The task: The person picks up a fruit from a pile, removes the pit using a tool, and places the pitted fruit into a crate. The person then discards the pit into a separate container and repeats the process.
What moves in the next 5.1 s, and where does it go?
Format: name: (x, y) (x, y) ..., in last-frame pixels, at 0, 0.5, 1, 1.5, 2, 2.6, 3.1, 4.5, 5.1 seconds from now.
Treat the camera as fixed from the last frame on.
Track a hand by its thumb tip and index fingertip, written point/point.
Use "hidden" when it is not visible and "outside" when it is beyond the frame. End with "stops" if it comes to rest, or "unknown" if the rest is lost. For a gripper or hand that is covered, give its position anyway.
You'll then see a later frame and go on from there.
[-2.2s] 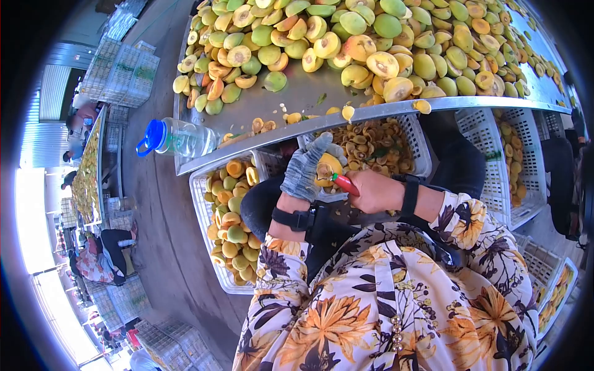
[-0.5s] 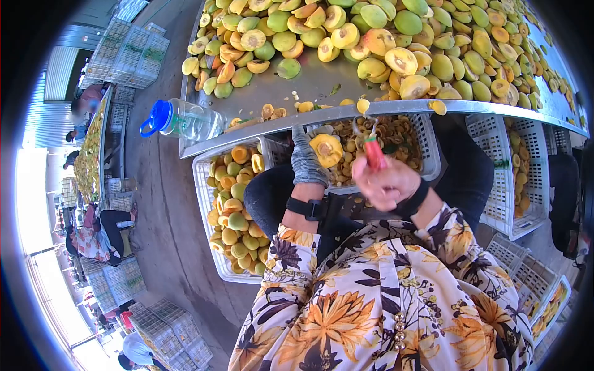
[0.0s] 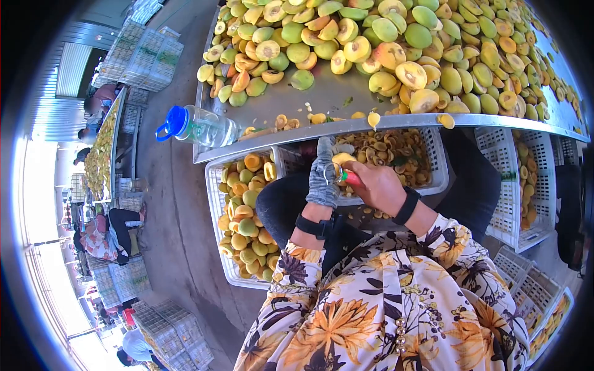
red-handled pitting tool: (347, 176) (362, 178) (388, 176) (380, 141) (371, 147) (370, 173) (361, 174) (354, 185) (380, 142)
yellow peach half: (343, 163) (286, 172) hidden hidden hidden hidden hidden hidden hidden
green-skinned peach half: (302, 80) (302, 80) (304, 76) (339, 136) (351, 148) (362, 152) (351, 155) (346, 163) (357, 151)
left hand: (314, 141)/(342, 148) (273, 154)/(275, 152) (309, 84)/(299, 71) (325, 110)/(334, 120) (328, 136)/(353, 131) (337, 141)/(352, 135) (333, 137)/(345, 135) (332, 136)/(346, 142) (323, 136)/(356, 141)
right hand: (350, 185)/(349, 167) (368, 184)/(367, 173) (389, 188)/(392, 169) (370, 157)/(376, 127) (353, 159)/(353, 156) (363, 188)/(371, 178) (356, 191)/(364, 182) (352, 199)/(354, 189) (356, 153)/(357, 155)

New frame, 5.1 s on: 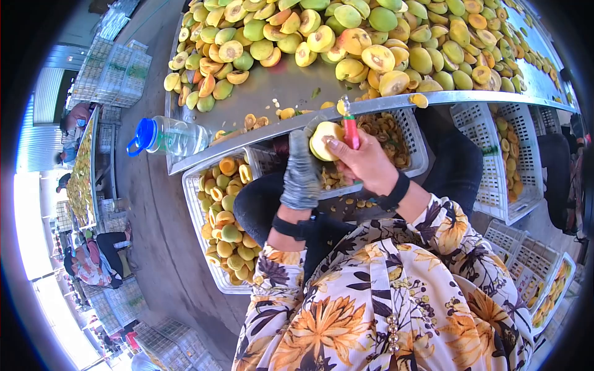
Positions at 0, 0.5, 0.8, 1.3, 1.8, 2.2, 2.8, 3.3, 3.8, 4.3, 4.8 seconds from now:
red-handled pitting tool: (351, 128) (340, 161) (343, 169) (342, 167) (333, 147) (331, 171) (332, 175) (327, 183) (324, 190) (340, 168) (369, 167)
green-skinned peach half: (327, 141) (318, 147) (334, 150) (314, 165) (310, 150) (315, 155) (313, 158) (315, 160) (317, 168) (209, 189) hidden
left hand: (290, 130)/(326, 131) (296, 132)/(309, 127) (309, 135)/(321, 128) (305, 132)/(325, 139) (282, 142)/(310, 134) (291, 141)/(308, 132) (299, 132)/(318, 134) (303, 136)/(314, 138) (304, 142)/(320, 145) (195, 176)/(200, 173) (354, 76)/(334, 63)
right hand: (327, 143)/(328, 145) (335, 178)/(343, 165) (342, 184)/(347, 173) (337, 183)/(339, 167) (317, 161)/(321, 164) (328, 186)/(336, 176) (332, 195)/(333, 187) (328, 208)/(328, 206) (323, 219)/(319, 216) (345, 186)/(343, 179) (370, 183)/(378, 175)

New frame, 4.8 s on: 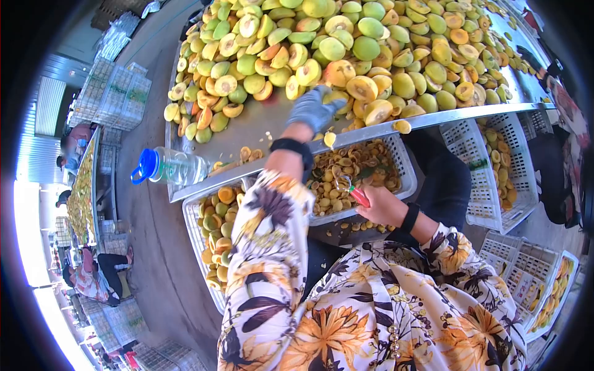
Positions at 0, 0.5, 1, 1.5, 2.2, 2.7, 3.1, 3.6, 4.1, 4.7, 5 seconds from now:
red-handled pitting tool: (357, 194) (361, 174) (350, 183) (334, 197) (328, 207) (328, 211) (326, 209) (317, 219) (313, 216) (341, 201) (321, 209)
yellow-green peach half: (336, 100) (304, 130) (333, 164) (321, 180) (318, 191) (317, 199) (318, 190) (307, 203) (315, 187) hidden hidden
left hand: (340, 108)/(321, 96) (290, 125)/(304, 116) (310, 153)/(322, 148) (317, 158)/(323, 156) (317, 167)/(324, 166) (313, 176)/(323, 177) (303, 168)/(311, 165) (293, 179)/(309, 179) (293, 167)/(301, 164) (202, 292)/(210, 295) (228, 267)/(207, 256)
right hand: (359, 208)/(366, 200) (354, 191)/(358, 179) (346, 200)/(352, 190) (339, 210)/(338, 201) (332, 219)/(331, 213) (333, 236)/(327, 231) (334, 234)/(325, 231) (323, 242)/(318, 238) (318, 237)/(309, 235) (338, 218)/(342, 214) (318, 226)/(321, 215)

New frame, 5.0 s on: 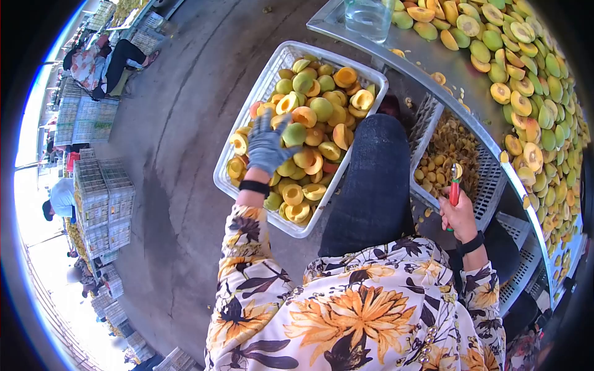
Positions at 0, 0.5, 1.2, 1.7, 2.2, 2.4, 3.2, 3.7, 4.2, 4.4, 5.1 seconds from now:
red-handled pitting tool: (455, 190) (445, 191) (440, 184) (435, 187) (443, 195) (444, 200) (447, 196) (446, 195) (443, 191) (443, 189) (439, 186)
green-skinned peach half: (294, 134) (284, 117) hidden hidden hidden hidden hidden hidden hidden hidden hidden
left hand: (294, 144)/(283, 113) (298, 118)/(282, 98) (294, 56)/(292, 45) (304, 54)/(301, 52) (312, 73)/(309, 64) (306, 64)/(303, 60) (364, 105)/(365, 93) (359, 92)/(358, 75) (362, 90)/(357, 77) (318, 83)/(313, 72) (293, 68)/(290, 56)
right hand: (441, 200)/(444, 193) (432, 200)/(435, 194) (429, 193)/(434, 189) (428, 195)/(434, 188) (434, 201)/(440, 195) (434, 203)/(439, 198) (438, 197)/(440, 193) (436, 196)/(438, 192) (432, 193)/(434, 187) (432, 192)/(434, 187) (428, 190)/(431, 185)

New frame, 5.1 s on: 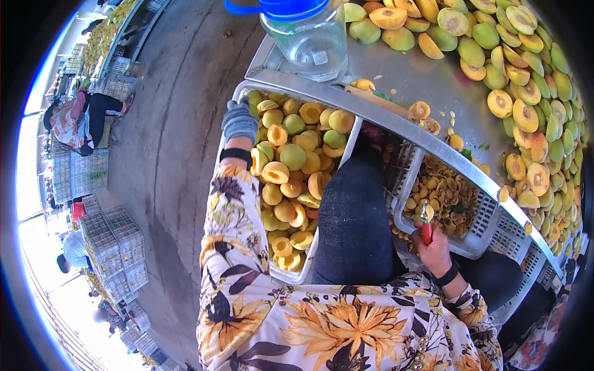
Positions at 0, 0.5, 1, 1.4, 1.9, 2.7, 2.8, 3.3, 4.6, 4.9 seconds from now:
left hand: (253, 115)/(248, 102) (256, 115)/(252, 115) (289, 163)/(265, 151) (273, 194)/(264, 178) (309, 121)/(301, 103) (244, 171)/(233, 162) (246, 164)/(234, 156) (328, 142)/(331, 136) (282, 109)/(271, 97) (285, 109)/(285, 97)

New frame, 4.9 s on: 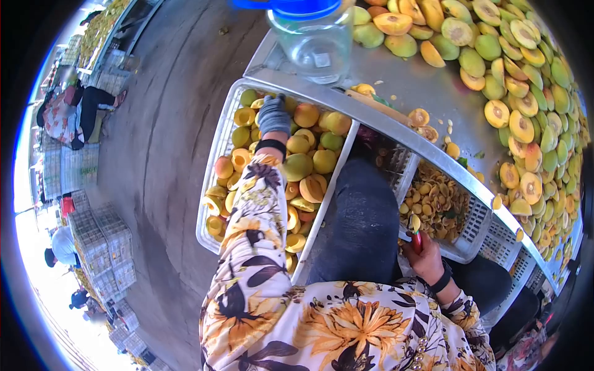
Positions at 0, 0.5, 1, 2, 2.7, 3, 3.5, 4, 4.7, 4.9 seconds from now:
red-blushed peach half: (224, 167) (222, 154) (220, 141) hidden hidden (236, 126) stops
large olive-green peach half: (297, 167) (297, 167) (297, 167) (297, 167) (297, 167) (297, 167) (297, 167) (297, 167) (305, 158) (316, 143)
left hand: (281, 109)/(281, 98) (231, 159)/(220, 156) (234, 139)/(217, 135) (245, 133)/(234, 120) (239, 124)/(231, 119) (249, 165)/(236, 146) (241, 152)/(223, 135) (253, 153)/(247, 140) (312, 163)/(291, 144) (321, 148)/(305, 127)

